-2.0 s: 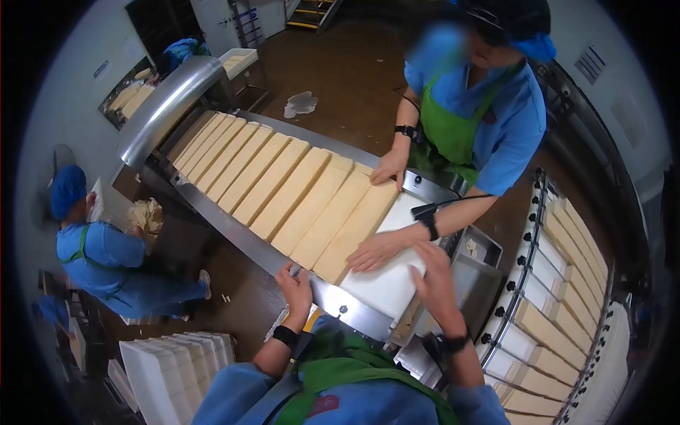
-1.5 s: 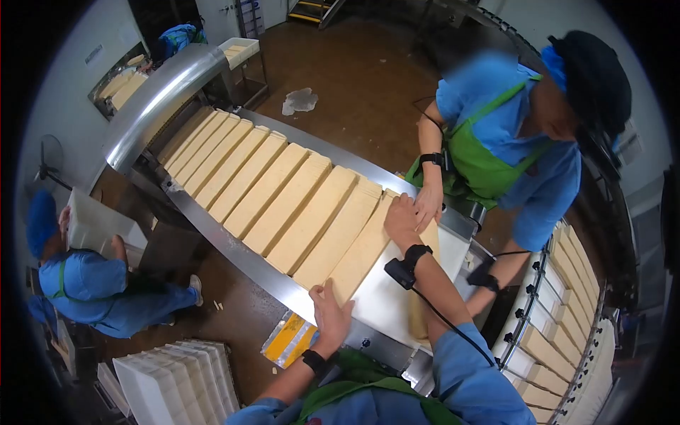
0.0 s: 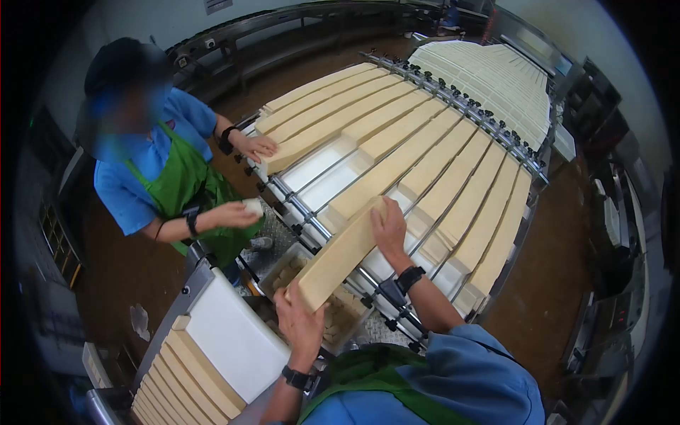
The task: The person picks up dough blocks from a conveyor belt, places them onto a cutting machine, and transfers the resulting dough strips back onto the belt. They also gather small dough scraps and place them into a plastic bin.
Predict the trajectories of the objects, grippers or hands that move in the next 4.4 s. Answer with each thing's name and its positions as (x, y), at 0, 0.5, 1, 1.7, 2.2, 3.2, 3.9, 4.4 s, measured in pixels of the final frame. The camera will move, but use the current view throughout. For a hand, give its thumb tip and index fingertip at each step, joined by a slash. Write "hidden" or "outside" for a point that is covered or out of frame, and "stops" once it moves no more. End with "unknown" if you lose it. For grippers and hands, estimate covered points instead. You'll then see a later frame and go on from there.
long pale dough block: (340, 255) (378, 218) (370, 218) (373, 221) (395, 207) stops
short chunk of dough: hidden hidden hidden (348, 243) (394, 286) (455, 318) (470, 293) (470, 292)
small dough end scrap: hidden hidden hidden (327, 256) (336, 306) hidden hidden hidden
left hand: (321, 307)/(290, 281) (350, 250)/(338, 228) (326, 266)/(316, 235) (331, 285)/(325, 258) (329, 314)/(328, 285) (321, 332)/(314, 321) (320, 337)/(317, 327) (314, 342)/(312, 335)
right hand: (371, 211)/(382, 197) (376, 215)/(390, 199) (337, 261)/(354, 229) (333, 262)/(349, 237) (392, 302)/(404, 273) (446, 334)/(460, 309) (457, 305)/(479, 275) (452, 309)/(480, 280)

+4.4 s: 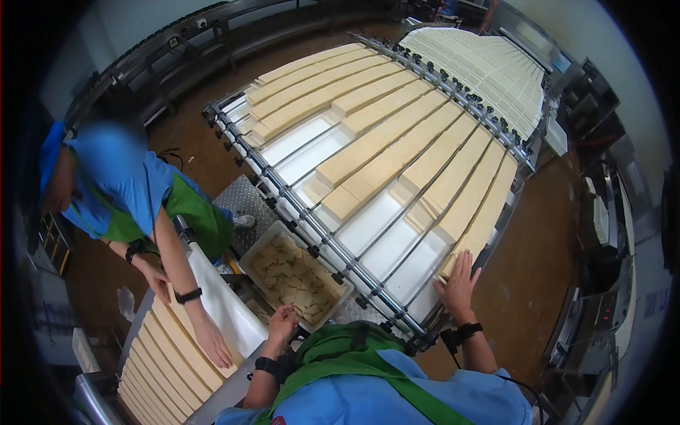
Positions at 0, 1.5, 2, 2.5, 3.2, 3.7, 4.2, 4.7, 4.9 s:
long pale dough block: (185, 346) (185, 346) (178, 340) (182, 334) (230, 278) (374, 218) (386, 210) (397, 199) (390, 203)
left hand: (294, 312)/(292, 305) (230, 366)/(213, 371) (230, 358)/(210, 371) (231, 352)/(208, 363) (243, 334)/(212, 325) (348, 264)/(329, 232) (356, 240)/(341, 218) (343, 241)/(338, 221) (335, 244)/(335, 224)
right hand: (434, 282)/(463, 253) (335, 255)/(327, 225) (171, 306)/(160, 293) (176, 295)/(173, 276) (236, 248)/(244, 225) (391, 186)/(404, 182) (393, 184)/(411, 172) (351, 247)/(362, 218) (353, 245)/(362, 213)

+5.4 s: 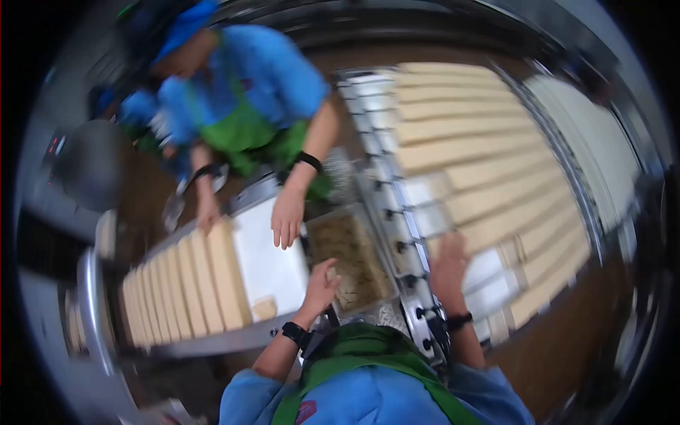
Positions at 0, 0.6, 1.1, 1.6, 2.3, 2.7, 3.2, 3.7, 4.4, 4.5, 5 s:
long pale dough block: (207, 282) (228, 275) (241, 272) (268, 266) (424, 257) (456, 277) (464, 273) (481, 267) hidden hidden hidden
long pale dough block: (191, 287) (191, 287) (191, 287) (191, 287) (191, 287) (191, 287) (191, 287) (191, 287) (191, 287) (191, 287) (221, 274)
left hand: (333, 274)/(329, 259) (230, 320)/(210, 325) (232, 314)/(209, 313) (242, 306)/(218, 292) (379, 294)/(380, 256) (436, 303)/(444, 274) (446, 290)/(440, 260) (438, 282)/(447, 257) (245, 317)/(221, 321) (243, 318)/(219, 323) (242, 309)/(216, 310)
right hand: (429, 258)/(446, 235) (202, 275)/(193, 254) (203, 245)/(204, 231) (249, 230)/(263, 213) (483, 241)/(498, 237) (497, 247)/(508, 249) (503, 246)/(520, 241) (443, 292)/(462, 267) (271, 257)/(265, 238) (237, 253)/(232, 237) (212, 240)/(213, 226)

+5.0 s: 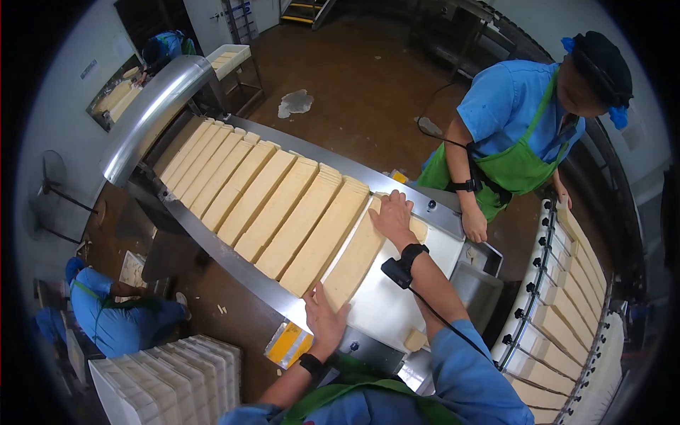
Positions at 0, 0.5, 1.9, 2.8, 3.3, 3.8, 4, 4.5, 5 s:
long pale dough block: (355, 255) (399, 276) outside hidden hidden hidden hidden hidden outside
long pale dough block: (299, 221) (299, 221) (299, 221) (299, 221) (336, 239) (340, 243) (373, 262) (389, 283) outside
left hand: (348, 307)/(320, 284) (364, 309)/(356, 278) outside/(483, 420) (402, 352)/(407, 340) (321, 297)/(294, 273) (326, 292)/(300, 269) (340, 296)/(324, 267) (360, 309)/(366, 277) outside/(485, 419)
right hand: (372, 214)/(385, 202) (434, 255)/(448, 253) outside (483, 413)/(509, 406) (358, 232)/(363, 211) (354, 204)/(366, 196) (399, 227)/(417, 223) (438, 298)/(460, 298) outside

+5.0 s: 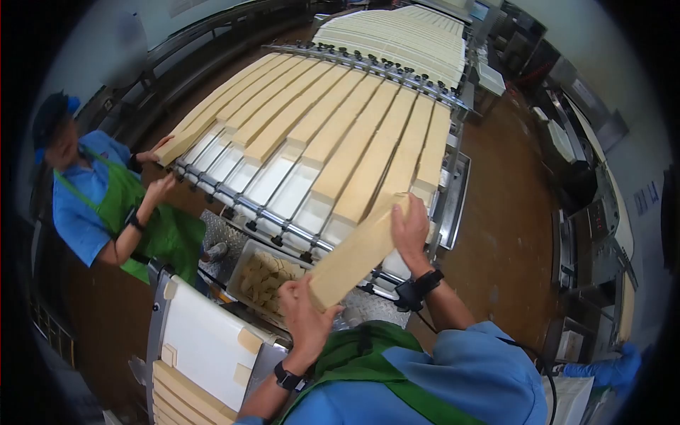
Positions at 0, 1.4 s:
long pale dough block: (358, 252) (414, 229)
left hand: (329, 307)/(304, 277) (398, 273)/(382, 251)
right hand: (395, 207)/(408, 195) (410, 255)/(412, 231)

